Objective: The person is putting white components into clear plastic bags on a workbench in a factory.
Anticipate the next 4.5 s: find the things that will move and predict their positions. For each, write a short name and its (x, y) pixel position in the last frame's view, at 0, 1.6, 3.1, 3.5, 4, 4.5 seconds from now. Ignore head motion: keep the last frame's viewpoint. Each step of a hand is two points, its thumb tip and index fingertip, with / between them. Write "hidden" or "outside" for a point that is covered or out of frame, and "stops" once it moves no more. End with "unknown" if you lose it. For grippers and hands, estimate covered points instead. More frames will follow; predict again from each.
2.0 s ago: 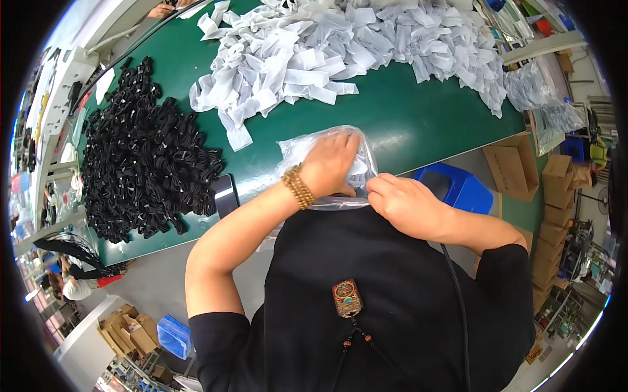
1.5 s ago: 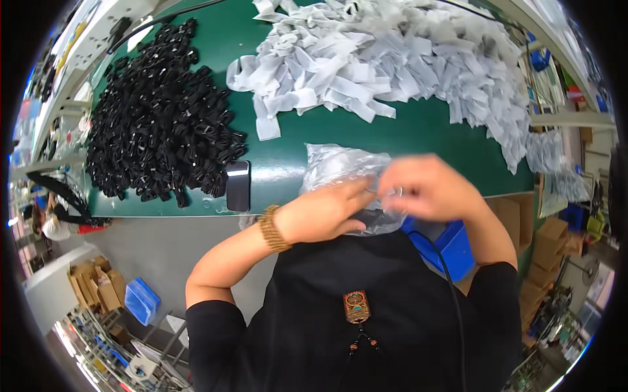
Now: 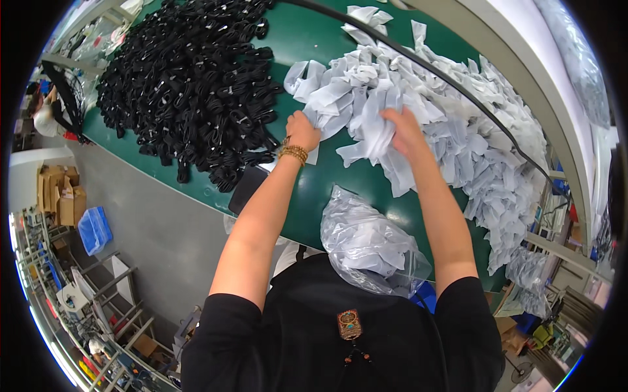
clear plastic bag: (371, 245) (356, 233) (366, 249) (363, 235) (359, 241) (359, 241)
bunch of white components: (373, 122) (350, 247) hidden hidden hidden hidden
left hand: (315, 130)/(299, 116) (330, 284)/(331, 283) (299, 275)/(297, 275) (312, 265)/(310, 263) (353, 159)/(351, 140) (341, 214)/(343, 184)
right hand: (381, 112)/(380, 103) (356, 274)/(349, 237) (430, 305)/(433, 300) (422, 293)/(423, 286) (383, 163)/(394, 137) (415, 259)/(426, 222)

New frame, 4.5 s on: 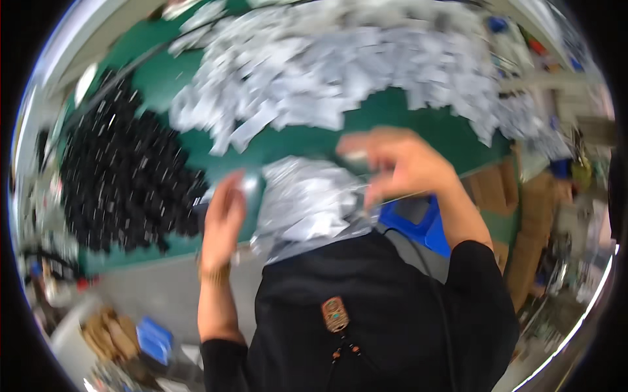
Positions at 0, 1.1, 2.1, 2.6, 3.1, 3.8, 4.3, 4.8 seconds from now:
clear plastic bag: (312, 208) (524, 147) (511, 142) stops
clear plastic bag: hidden hidden hidden hidden outside (452, 46) (347, 113) (367, 146)
left hand: (252, 205)/(243, 178) (540, 120)/(533, 115) (519, 116)/(511, 111) (525, 131)/(520, 118) unknown
right hand: (353, 192)/(334, 150) (552, 175)/(552, 176) (529, 167)/(533, 156) (535, 180)/(544, 176) (489, 159)/(494, 150) (529, 155)/(507, 107) (413, 155)/(418, 151) (407, 164)/(411, 155)

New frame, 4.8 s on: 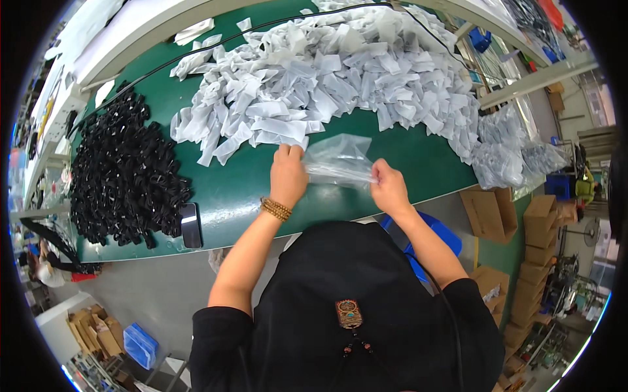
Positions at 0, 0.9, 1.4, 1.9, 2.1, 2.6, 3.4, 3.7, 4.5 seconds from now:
clear plastic bag: (339, 163) (324, 184) (302, 200) (295, 211) (295, 211) (295, 211) (295, 211) (295, 211) (275, 188)
bunch of white components: hidden hidden hidden (286, 138) (295, 149) (298, 153) (304, 154) (310, 155) (287, 219)
left hand: (303, 164)/(302, 155) (294, 196)/(287, 193) (281, 216)/(271, 210) (240, 163)/(229, 149) (243, 156)/(234, 143) (285, 161)/(283, 146) (304, 155)/(283, 136) (310, 156)/(288, 127) (257, 215)/(260, 210)
right hand: (373, 179)/(376, 171) (366, 182)/(368, 185) (340, 190)/(334, 184) (287, 151)/(291, 132) (299, 148)/(308, 140) (302, 148)/(318, 137) (305, 151)/(301, 145) (304, 154)/(298, 147) (273, 218)/(272, 207)

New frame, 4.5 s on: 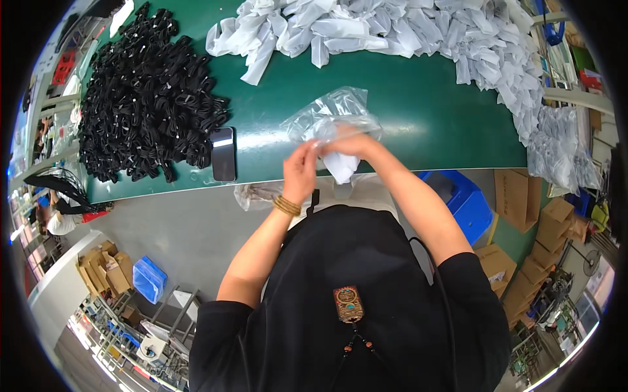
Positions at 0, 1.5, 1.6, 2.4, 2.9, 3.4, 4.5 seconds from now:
clear plastic bag: (332, 120) (369, 133) (369, 133) (369, 133) (369, 133) (358, 126) (326, 136)
bunch of white components: (339, 157) (357, 102) (357, 102) (357, 102) (357, 102) (357, 102) hidden
bunch of white components: hidden (272, 82) (274, 85) (278, 92) (319, 72) (423, 198) (326, 129)
left hand: (314, 150)/(316, 144) (284, 100)/(265, 76) (292, 104)/(265, 79) (284, 106)/(261, 89) (308, 78)/(302, 67) (347, 176)/(309, 159) (286, 166)/(280, 147)
right hand: (326, 155)/(324, 141) (298, 47)/(299, 37) (280, 37)/(284, 25) (310, 47)/(299, 42) (316, 90)/(302, 67) (415, 183)/(394, 173) (329, 163)/(302, 150)

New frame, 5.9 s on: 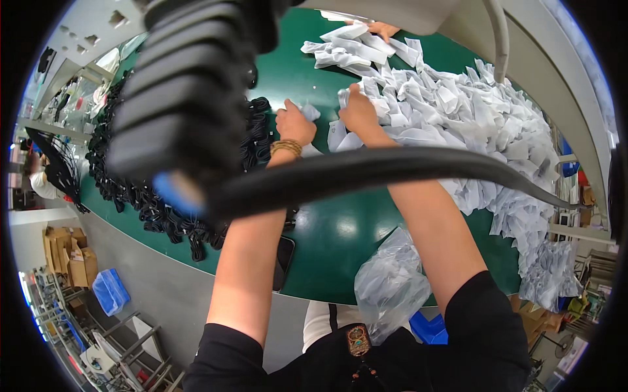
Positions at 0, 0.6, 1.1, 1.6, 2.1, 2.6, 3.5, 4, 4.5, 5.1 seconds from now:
clear plastic bag: (391, 282) (391, 282) (391, 282) (387, 274) (395, 258) (396, 267) (390, 270) (390, 270) (390, 270) (383, 252)
bunch of white components: (334, 129) (307, 170) (390, 253) (393, 306) (393, 256) hidden hidden hidden hidden hidden
bunch of white components: hidden hidden hidden hidden hidden hidden (430, 216) (431, 211) (454, 223) (443, 313)
left hand: (305, 124)/(280, 99) (299, 176)/(286, 142) (413, 251)/(392, 214) (398, 327)/(404, 290) (407, 259)/(408, 231) (399, 287)/(404, 246) (341, 163)/(319, 149) (378, 212)/(365, 201) (451, 253)/(420, 213) (370, 254)/(361, 255)
right hand: (343, 107)/(349, 94) (331, 148)/(340, 131) (455, 252)/(409, 215) (411, 303)/(407, 299) (423, 311)/(424, 309) (435, 270)/(430, 260) (429, 230)/(440, 209) (430, 221)/(426, 202) (441, 243)/(436, 206) (408, 330)/(438, 297)

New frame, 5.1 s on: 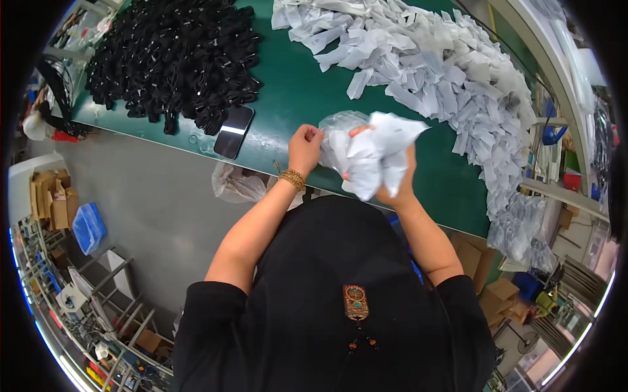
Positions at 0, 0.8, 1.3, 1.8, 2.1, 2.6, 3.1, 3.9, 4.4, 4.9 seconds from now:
bunch of white components: (380, 152) (336, 147) hidden hidden hidden hidden hidden hidden hidden hidden
bunch of white components: hidden hidden hidden (346, 93) (338, 71) (363, 85) (359, 95) (378, 104) (381, 119) (390, 114)
left hand: (322, 131)/(314, 135) (313, 115)/(313, 118) (313, 103)/(316, 101) (325, 67)/(323, 53) (310, 83)/(308, 72) (316, 92)/(301, 77) (350, 84)/(345, 71) (338, 40)/(344, 44) (378, 90)/(385, 83) (389, 119)/(389, 72)
right hand: (343, 173)/(369, 125) (340, 156)/(336, 139) (362, 145)/(358, 135) (352, 95)/(349, 88) (349, 69)/(349, 65) (356, 81)/(355, 75) (356, 82)/(352, 81) (379, 94)/(370, 89) (402, 111)/(380, 90) (397, 100)/(397, 82)

